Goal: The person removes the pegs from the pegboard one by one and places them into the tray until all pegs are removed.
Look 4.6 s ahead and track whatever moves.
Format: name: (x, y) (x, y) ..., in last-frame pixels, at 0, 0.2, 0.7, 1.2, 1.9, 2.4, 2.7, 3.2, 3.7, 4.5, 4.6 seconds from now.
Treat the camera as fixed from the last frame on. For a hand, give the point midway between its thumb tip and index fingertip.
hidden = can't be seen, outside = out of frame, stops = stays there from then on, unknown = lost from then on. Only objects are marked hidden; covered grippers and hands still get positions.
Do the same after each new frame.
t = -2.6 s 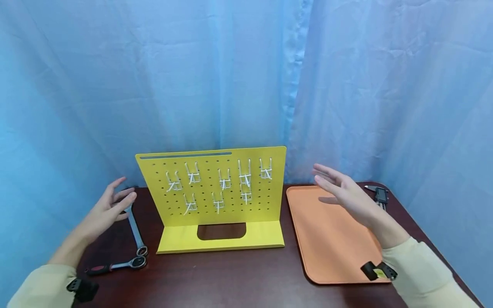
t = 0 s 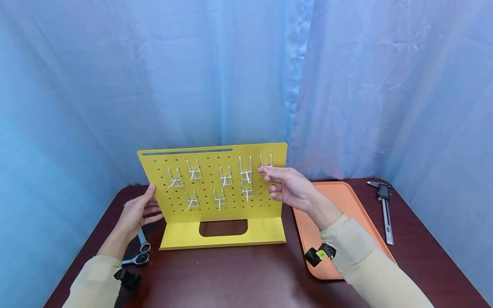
white metal peg hook: (267, 165) (266, 166) (266, 167) (284, 164) (312, 167) (315, 173) (316, 174) (310, 179) (307, 185) (301, 191) (301, 191)
right hand: (265, 169) (265, 168) (263, 170) (280, 172) (306, 174) (308, 179) (309, 180) (306, 185) (306, 190) (301, 195) (301, 195)

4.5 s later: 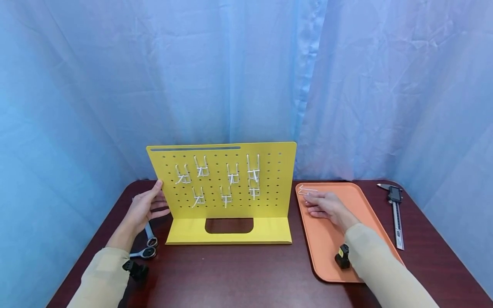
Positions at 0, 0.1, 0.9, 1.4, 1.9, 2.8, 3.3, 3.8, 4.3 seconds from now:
right hand: (308, 196) (308, 195) (309, 197) (309, 196) (310, 197) (279, 172) (257, 175) (253, 175) (253, 175)

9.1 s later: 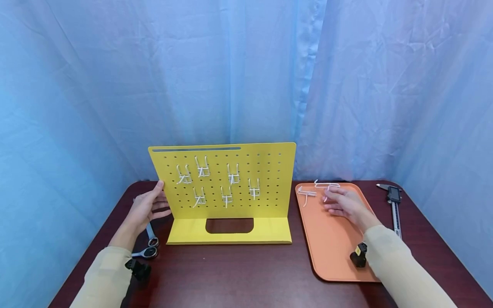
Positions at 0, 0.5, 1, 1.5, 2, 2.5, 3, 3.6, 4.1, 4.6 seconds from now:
right hand: (328, 190) (327, 195) (329, 195) (332, 200) (332, 201) (331, 194) (309, 181) (267, 178) (246, 178) (236, 181)

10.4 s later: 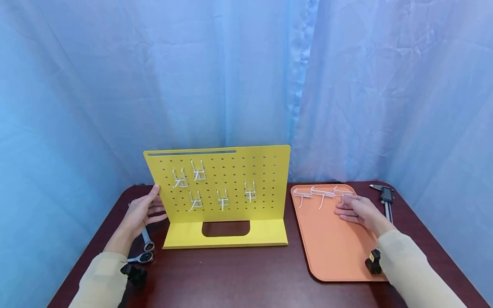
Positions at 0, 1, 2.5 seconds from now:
right hand: (345, 197) (348, 197) (241, 169)

